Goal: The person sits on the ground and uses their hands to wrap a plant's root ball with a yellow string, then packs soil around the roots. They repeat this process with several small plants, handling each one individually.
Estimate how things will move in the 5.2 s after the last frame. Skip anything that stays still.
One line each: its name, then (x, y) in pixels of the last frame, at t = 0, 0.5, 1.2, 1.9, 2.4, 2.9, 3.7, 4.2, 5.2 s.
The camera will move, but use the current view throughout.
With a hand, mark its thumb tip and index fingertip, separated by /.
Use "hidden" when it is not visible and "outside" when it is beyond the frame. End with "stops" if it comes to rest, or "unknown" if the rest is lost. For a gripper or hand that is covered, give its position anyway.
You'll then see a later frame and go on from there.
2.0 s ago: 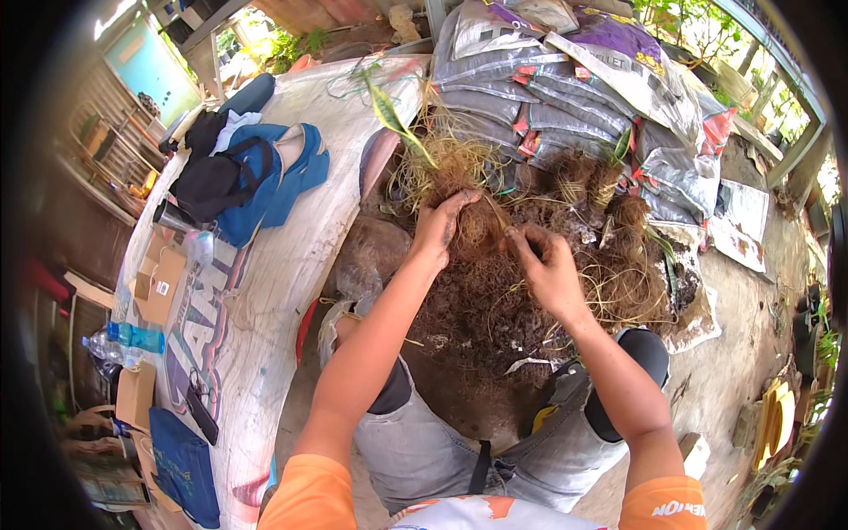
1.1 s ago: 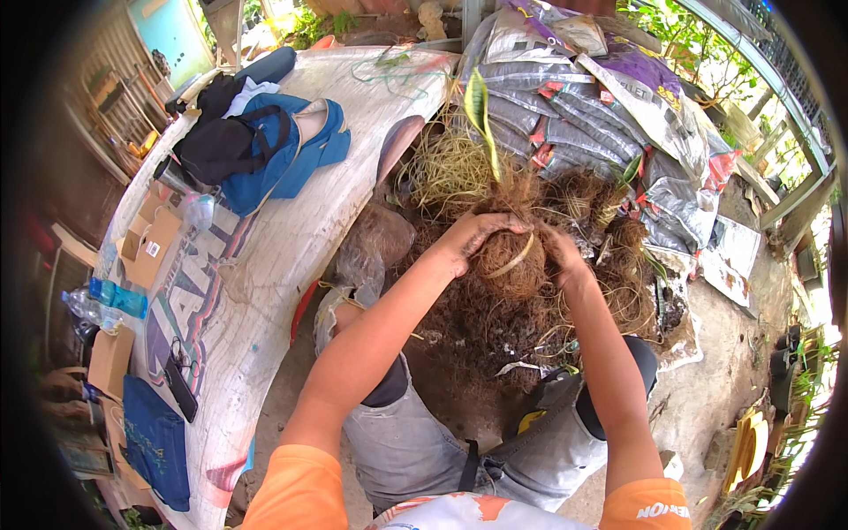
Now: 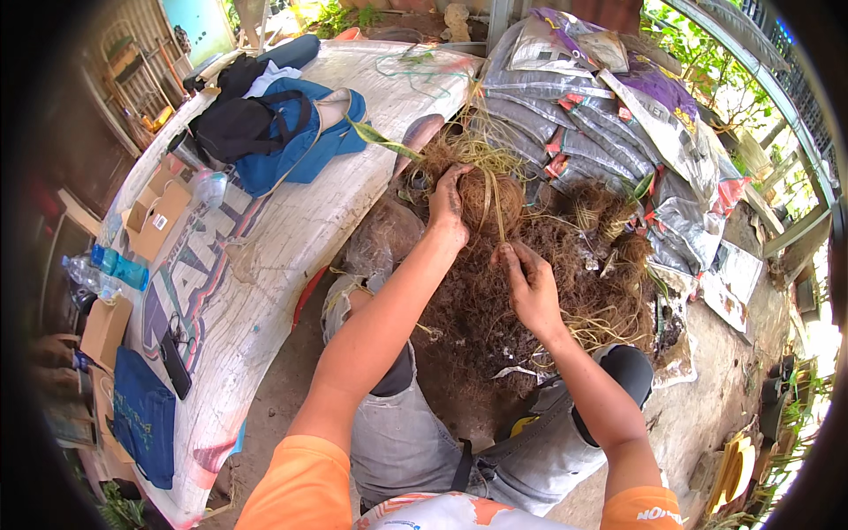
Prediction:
snake plant with coir root ball: (482, 199) (481, 200) (492, 216) (497, 237) (498, 225) (486, 203) (498, 218) (500, 215) (516, 216)
yellow string: (497, 208) (488, 208) (499, 232) (503, 255) (506, 248) (493, 209) (504, 226) (509, 234) (516, 220)
left hand: (463, 166)/(473, 168) (460, 167)/(481, 172) (491, 185)/(499, 193) (509, 215)/(517, 221) (502, 197)/(508, 199) (468, 170)/(472, 173) (497, 190)/(504, 191) (509, 192)/(501, 182) (499, 170)/(511, 171)
right hand: (506, 250)/(499, 263) (492, 250)/(485, 265) (544, 214)/(543, 233) (554, 209)/(549, 229) (525, 232)/(518, 247) (489, 251)/(482, 270) (534, 218)/(524, 219) (540, 224)/(524, 232) (512, 247)/(510, 256)

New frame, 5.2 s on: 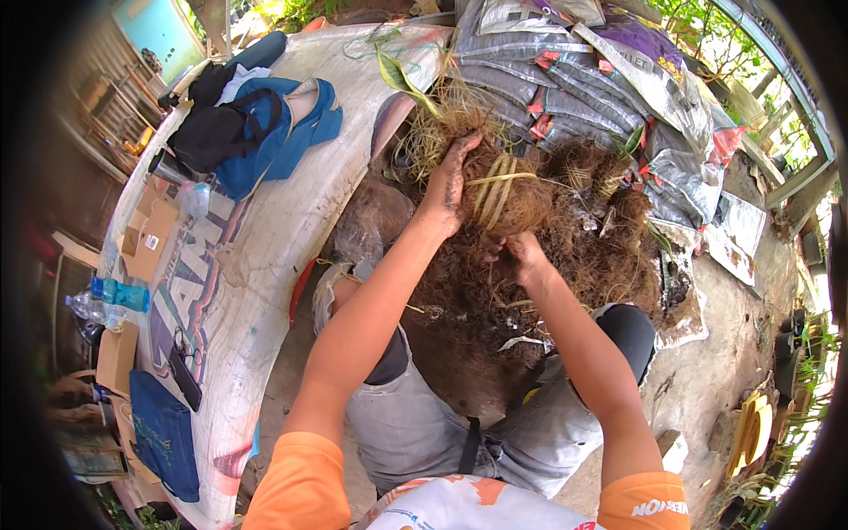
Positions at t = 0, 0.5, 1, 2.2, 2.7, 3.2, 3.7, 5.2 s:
snake plant with coir root ball: (496, 183) (470, 167) (484, 165) (491, 165) (505, 174) (478, 180) (472, 166) (497, 184)
yellow string: (500, 187) (483, 186) (496, 184) (501, 173) (521, 182) (493, 193) (483, 182) (499, 178)
left hand: (470, 136)/(486, 136) (461, 135)/(461, 128) (475, 141)/(458, 130) (467, 139)/(453, 133) (478, 138)/(484, 132) (461, 134)/(471, 127) (465, 129)/(445, 120) (466, 130)/(494, 139)
right hand: (498, 215)/(497, 225) (538, 179)/(535, 205) (583, 167)/(563, 181) (489, 204)/(479, 220) (484, 208)/(483, 234) (521, 177)/(520, 196) (541, 179)/(532, 205) (482, 222)/(480, 233)

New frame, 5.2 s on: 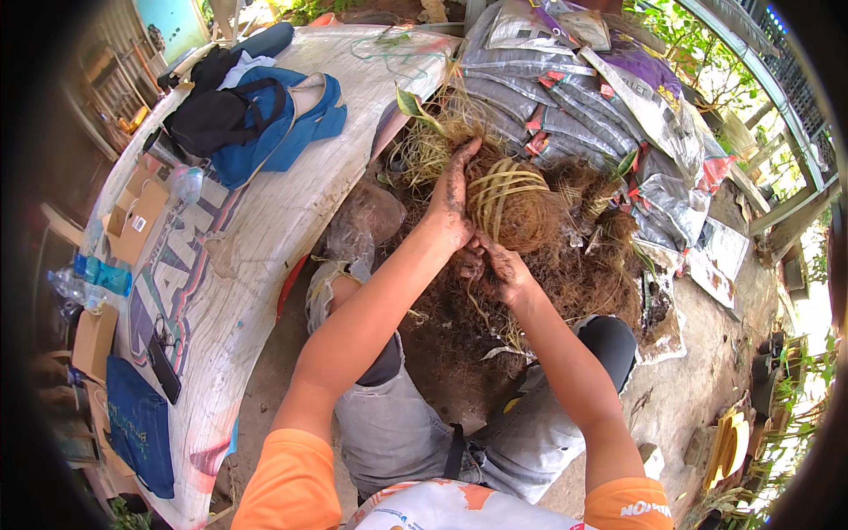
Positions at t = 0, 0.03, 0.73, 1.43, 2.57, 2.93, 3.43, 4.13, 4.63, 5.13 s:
snake plant with coir root ball: (501, 195) (499, 195) (478, 196) (479, 201) (451, 159) (460, 168) (468, 181) (473, 177) (472, 171) (481, 172)
yellow string: (501, 189) (499, 190) (481, 213) hidden (459, 164) (465, 168) (481, 195) (484, 198) (484, 189) (495, 186)
left hand: (477, 140)/(502, 152) (475, 138)/(500, 150) (480, 153)/(491, 152) (488, 166)/(493, 163) (418, 123)/(430, 119) (425, 125)/(449, 122) (456, 130)/(469, 128) (471, 139)/(466, 130) (466, 137)/(448, 129) (456, 143)/(446, 144)
right hand: (481, 231)/(479, 242) (481, 231)/(479, 240) (527, 199)/(523, 219) unknown

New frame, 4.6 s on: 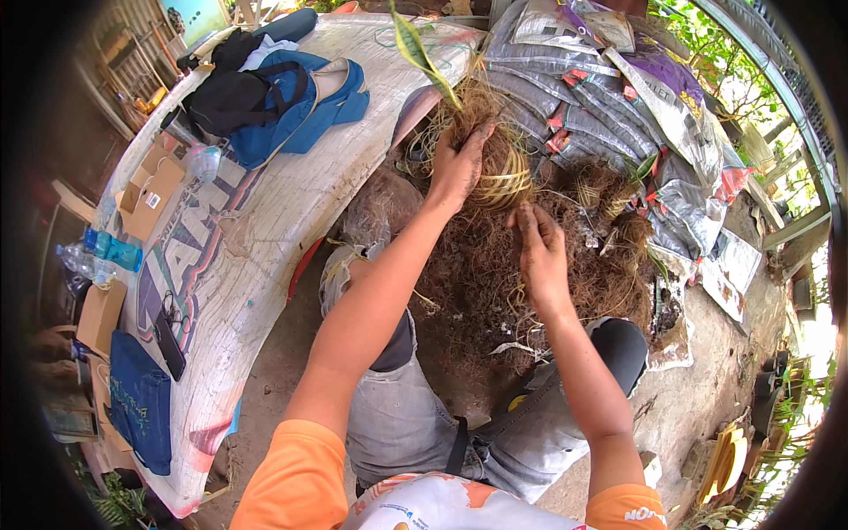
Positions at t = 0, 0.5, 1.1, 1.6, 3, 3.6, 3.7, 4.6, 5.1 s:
snake plant with coir root ball: (493, 162) (501, 164) (520, 190) (490, 173) (495, 188) (492, 168) (484, 159) (479, 153) (487, 173)
yellow string: (505, 180) (516, 177) (529, 197) (499, 186) (497, 211) (500, 187) (493, 175) (484, 157) (502, 181)
left hand: (489, 127)/(470, 119) (478, 133)/(467, 134) (505, 132)/(518, 136) (483, 121)/(494, 121) (510, 149)/(515, 145) (486, 124)/(490, 116) (469, 114)/(472, 106) (443, 108)/(463, 102) (476, 115)/(490, 117)
right hand: (525, 208)/(511, 225) (510, 213)/(490, 222) (495, 220)/(490, 231) (537, 198)/(524, 205) (550, 191)/(542, 214) (528, 209)/(524, 222) (520, 215)/(517, 226) (493, 219)/(489, 232) (522, 222)/(519, 217)

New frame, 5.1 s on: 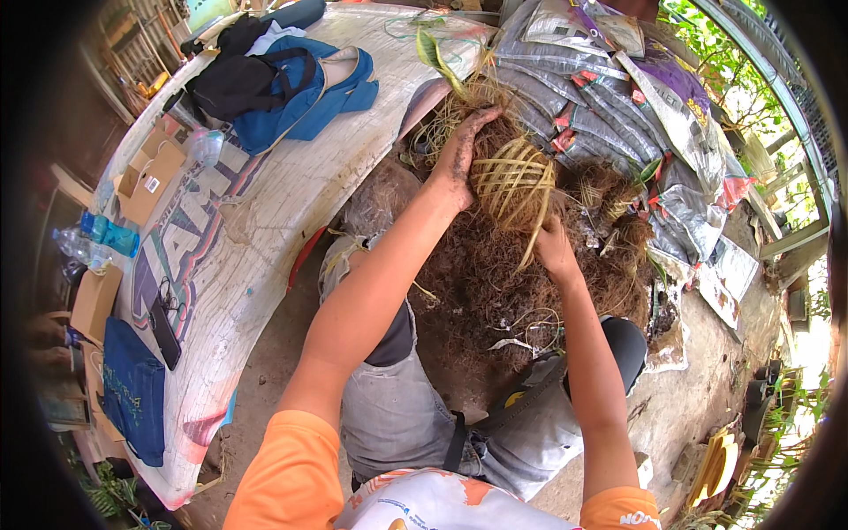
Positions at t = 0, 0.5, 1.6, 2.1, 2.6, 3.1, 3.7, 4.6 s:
snake plant with coir root ball: (504, 168) (498, 155) (506, 155) (498, 149) (500, 154) (490, 156) (478, 146) (501, 178)
yellow string: (514, 178) (511, 167) (518, 169) (509, 159) (514, 163) (495, 154) (481, 141) (510, 196)
left hand: (496, 109)/(509, 113) (482, 103)/(486, 101) (486, 107)/(492, 108) (476, 100)/(487, 92) (488, 102)/(491, 97) (470, 100)/(486, 104) (459, 95)/(474, 96) (504, 130)/(513, 131)
right hand: (532, 219)/(528, 215) (590, 188)/(577, 188) (521, 227)/(525, 238) (513, 224)/(532, 224) (556, 203)/(547, 223) (650, 194)/(637, 199) (647, 197)/(639, 207) (619, 196)/(599, 210)

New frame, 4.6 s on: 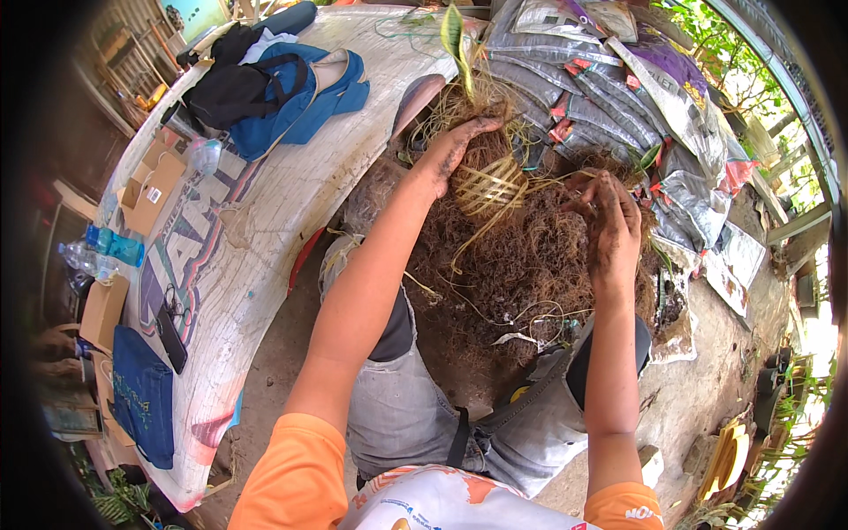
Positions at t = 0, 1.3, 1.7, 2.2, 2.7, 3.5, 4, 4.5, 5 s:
snake plant with coir root ball: (488, 170) (477, 153) (493, 179) (477, 145) (482, 149) (480, 148) (478, 147) (484, 150) (491, 178)
yellow string: (493, 187) (482, 153) (496, 196) (490, 155) (494, 159) (494, 157) (492, 157) (492, 154) (502, 192)
left hand: (487, 121)/(498, 122) (462, 100)/(475, 102) (497, 129)/(507, 132) (453, 99)/(463, 91) (455, 99)/(467, 94) (453, 96)/(467, 93) (447, 94)/(463, 92) (446, 104)/(475, 100) (494, 122)/(502, 128)
right hand: (607, 180)/(587, 196) (614, 177)/(594, 181) (610, 180)/(587, 193) (512, 207)/(498, 226) (509, 209)/(497, 226) (512, 209)/(511, 229) (500, 210)/(489, 219) (506, 204)/(498, 224) (531, 185)/(519, 189)

